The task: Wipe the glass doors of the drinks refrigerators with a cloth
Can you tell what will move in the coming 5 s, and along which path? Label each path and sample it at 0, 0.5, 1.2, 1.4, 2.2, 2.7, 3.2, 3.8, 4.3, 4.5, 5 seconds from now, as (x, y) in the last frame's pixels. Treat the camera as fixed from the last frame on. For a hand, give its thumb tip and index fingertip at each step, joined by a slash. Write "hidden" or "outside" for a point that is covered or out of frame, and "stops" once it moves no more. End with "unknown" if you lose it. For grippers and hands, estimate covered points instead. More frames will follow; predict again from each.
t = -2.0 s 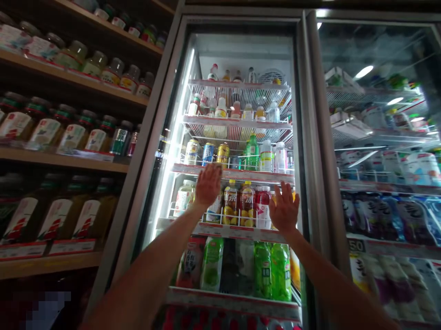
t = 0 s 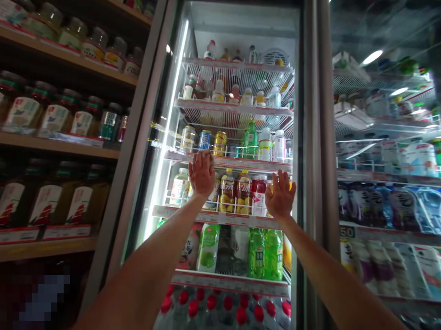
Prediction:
small beige cloth: (203, 159) (175, 162) (199, 164) (195, 162) (180, 158) (160, 138) (173, 111) (189, 80) hidden hidden hidden
left hand: (218, 169)/(218, 156) (196, 170)/(193, 159) (205, 174)/(204, 162) (229, 182)/(234, 172) (195, 165)/(190, 154) (177, 144)/(171, 135) (215, 129)/(219, 120) (209, 94)/(210, 82) (206, 75)/(204, 61) (223, 79)/(227, 71) (209, 71)/(214, 63)
right hand: (268, 187)/(272, 174) (268, 187)/(272, 173) (268, 188)/(273, 173) (269, 188)/(273, 173) (267, 187)/(273, 174) (271, 160)/(275, 148) (279, 124)/(285, 113) (271, 96)/(276, 85) (279, 81)/(283, 70) (263, 73)/(265, 60) (246, 76)/(252, 64)

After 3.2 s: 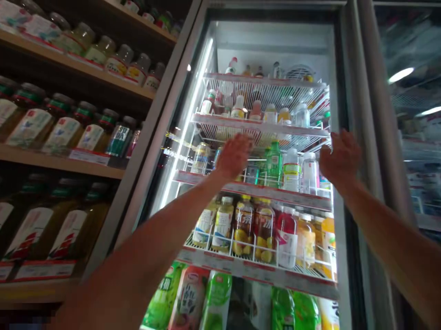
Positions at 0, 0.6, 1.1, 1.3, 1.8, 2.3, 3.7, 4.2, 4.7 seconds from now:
small beige cloth: (189, 127) (209, 93) hidden hidden hidden hidden (272, 61) (281, 58) (255, 57)
left hand: (236, 149)/(241, 139) (232, 108)/(233, 95) (229, 88)/(228, 73) (248, 92)/(253, 84) (232, 84)/(237, 76) (224, 65)/(231, 58) (221, 89)/(214, 64) (220, 80)/(214, 61) (215, 69)/(212, 48)
right hand: (318, 148)/(326, 134) (305, 113)/(311, 100) (317, 96)/(321, 83) (297, 87)/(300, 72) (273, 89)/(281, 77) (277, 92)/(282, 77) (266, 68)/(270, 58) (275, 69)/(278, 61) (250, 67)/(252, 60)

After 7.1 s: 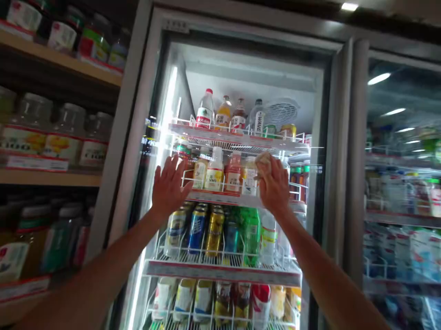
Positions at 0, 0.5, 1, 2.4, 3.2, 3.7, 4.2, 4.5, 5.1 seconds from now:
small beige cloth: (264, 164) (264, 153) (294, 166) (273, 163) (309, 179) (320, 182) (273, 172) (229, 177) (226, 174)
right hand: (272, 175)/(270, 160) (249, 167)/(249, 150) (276, 174)/(280, 158) (261, 174)/(264, 156) (296, 188)/(302, 172) (306, 189)/(313, 175) (259, 186)/(264, 169) (221, 191)/(220, 172) (211, 189)/(210, 169)

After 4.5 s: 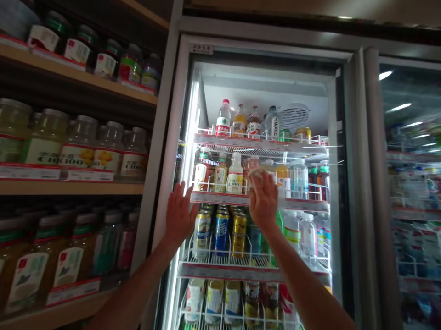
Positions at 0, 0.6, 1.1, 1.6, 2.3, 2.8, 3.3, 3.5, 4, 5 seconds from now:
small beige cloth: (257, 178) (256, 175) (230, 192) (254, 205) (323, 208) (306, 208) (301, 204) (245, 207) (259, 210) (306, 223)
left hand: (197, 204)/(193, 187) (196, 208)/(190, 190) (200, 207)/(194, 188) (200, 207)/(193, 188) (226, 225)/(222, 207) stops
right hand: (250, 192)/(249, 174) (241, 190)/(240, 172) (236, 207)/(231, 191) (264, 221)/(259, 205) (308, 218)/(307, 202) (290, 220)/(294, 203) (284, 215)/(287, 198) (253, 222)/(248, 207) (267, 227)/(264, 212) (300, 234)/(299, 218)

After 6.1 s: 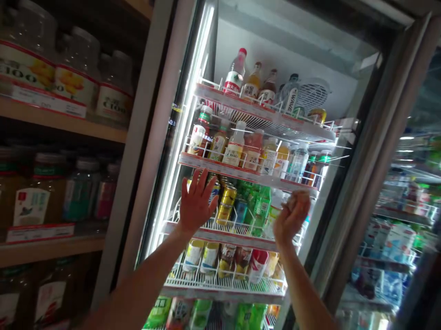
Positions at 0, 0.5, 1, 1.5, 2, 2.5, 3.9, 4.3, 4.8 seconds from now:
small beige cloth: (299, 200) (288, 202) (266, 198) (236, 191) (264, 184) (272, 185) (266, 183) (244, 175) (251, 173)
right hand: (282, 208)/(296, 196) (275, 212)/(286, 198) (264, 213)/(270, 198) (244, 206)/(248, 190) (259, 197)/(273, 182) (296, 206)/(313, 193) (296, 196)/(308, 181) (297, 196)/(307, 181) (289, 193)/(306, 178)

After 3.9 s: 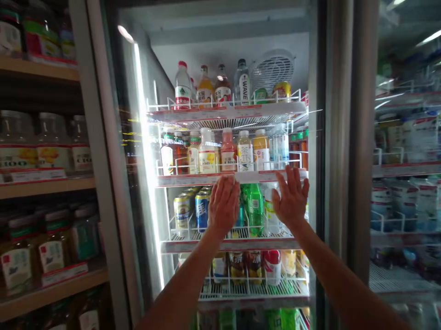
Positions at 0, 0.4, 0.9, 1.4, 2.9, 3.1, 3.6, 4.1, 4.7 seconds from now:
small beige cloth: (227, 186) (202, 185) (210, 181) hidden (156, 162) (215, 175) (202, 169) (183, 145) (143, 114)
left hand: (227, 194)/(228, 179) (212, 197)/(211, 183) (215, 193)/(215, 179) (223, 192)/(225, 177) (183, 173)/(180, 158) (214, 188)/(218, 174) (201, 179)/(204, 164) (185, 157)/(187, 142) (167, 119)/(165, 107)
right hand: (272, 189)/(276, 171) (272, 189)/(275, 170) (261, 188)/(270, 168) (256, 188)/(262, 169) (258, 190)/(262, 172) (258, 191)/(262, 172) (258, 191)/(261, 173) (257, 188)/(259, 170) (241, 151)/(244, 132)

